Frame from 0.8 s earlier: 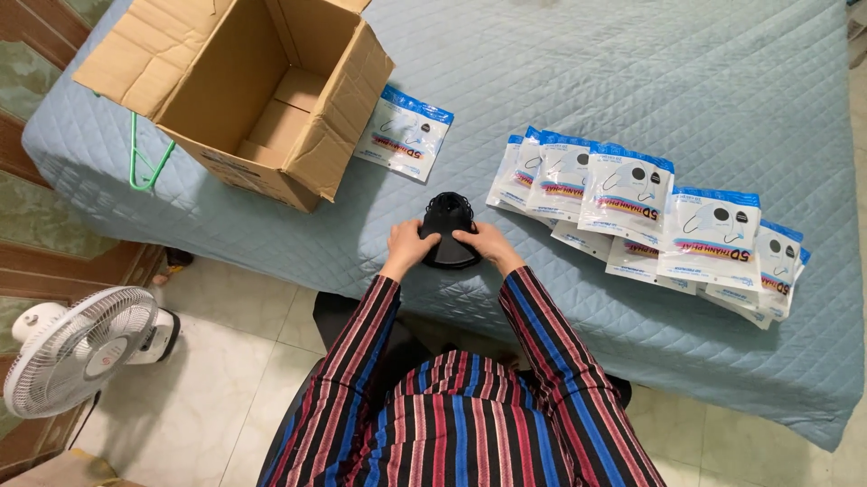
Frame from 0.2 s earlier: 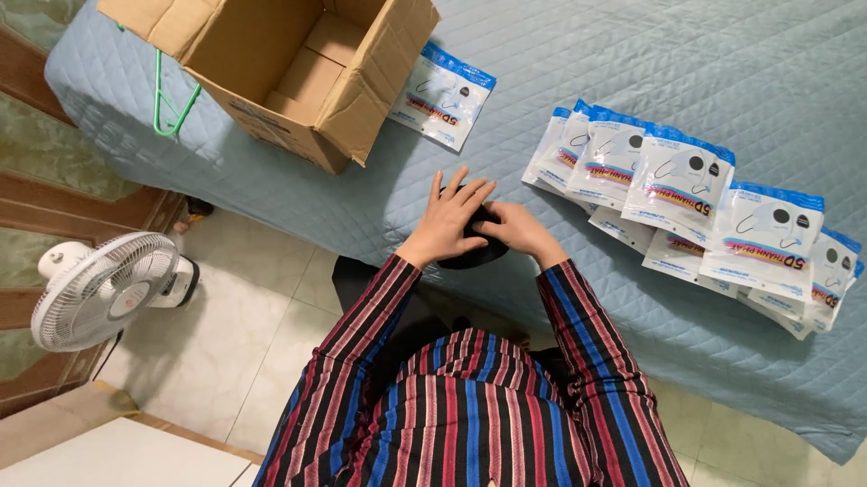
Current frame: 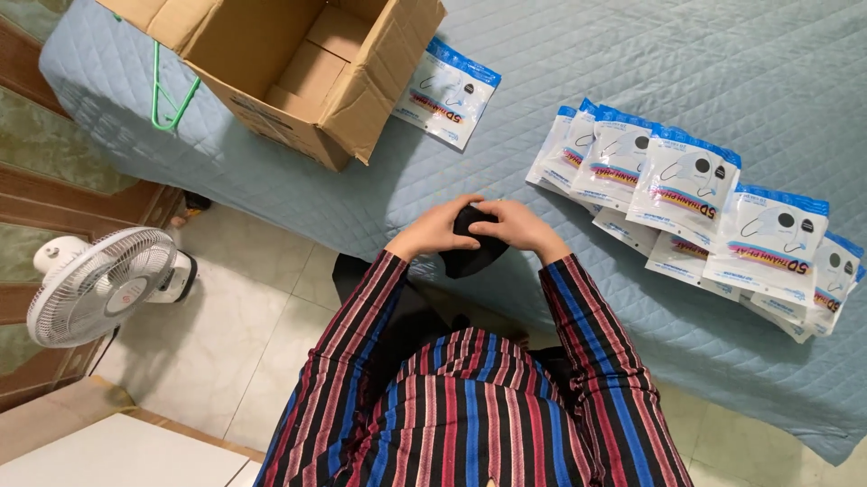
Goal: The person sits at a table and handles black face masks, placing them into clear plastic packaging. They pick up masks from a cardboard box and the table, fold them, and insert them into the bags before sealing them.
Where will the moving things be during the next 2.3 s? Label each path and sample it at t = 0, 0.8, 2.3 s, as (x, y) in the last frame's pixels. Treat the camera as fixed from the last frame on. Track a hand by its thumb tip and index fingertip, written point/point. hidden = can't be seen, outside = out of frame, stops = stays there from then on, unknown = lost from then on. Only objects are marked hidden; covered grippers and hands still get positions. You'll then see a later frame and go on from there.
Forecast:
stack of black face masks: (474, 241) (423, 185) (467, 252)
white and blue plastic mask bag: (447, 93) (457, 92) (506, 206)
left hand: (481, 247)/(484, 195) (424, 180)/(404, 166) (468, 247)/(464, 225)
right hand: (469, 232)/(471, 224) (439, 142)/(449, 119) (498, 226)/(496, 224)

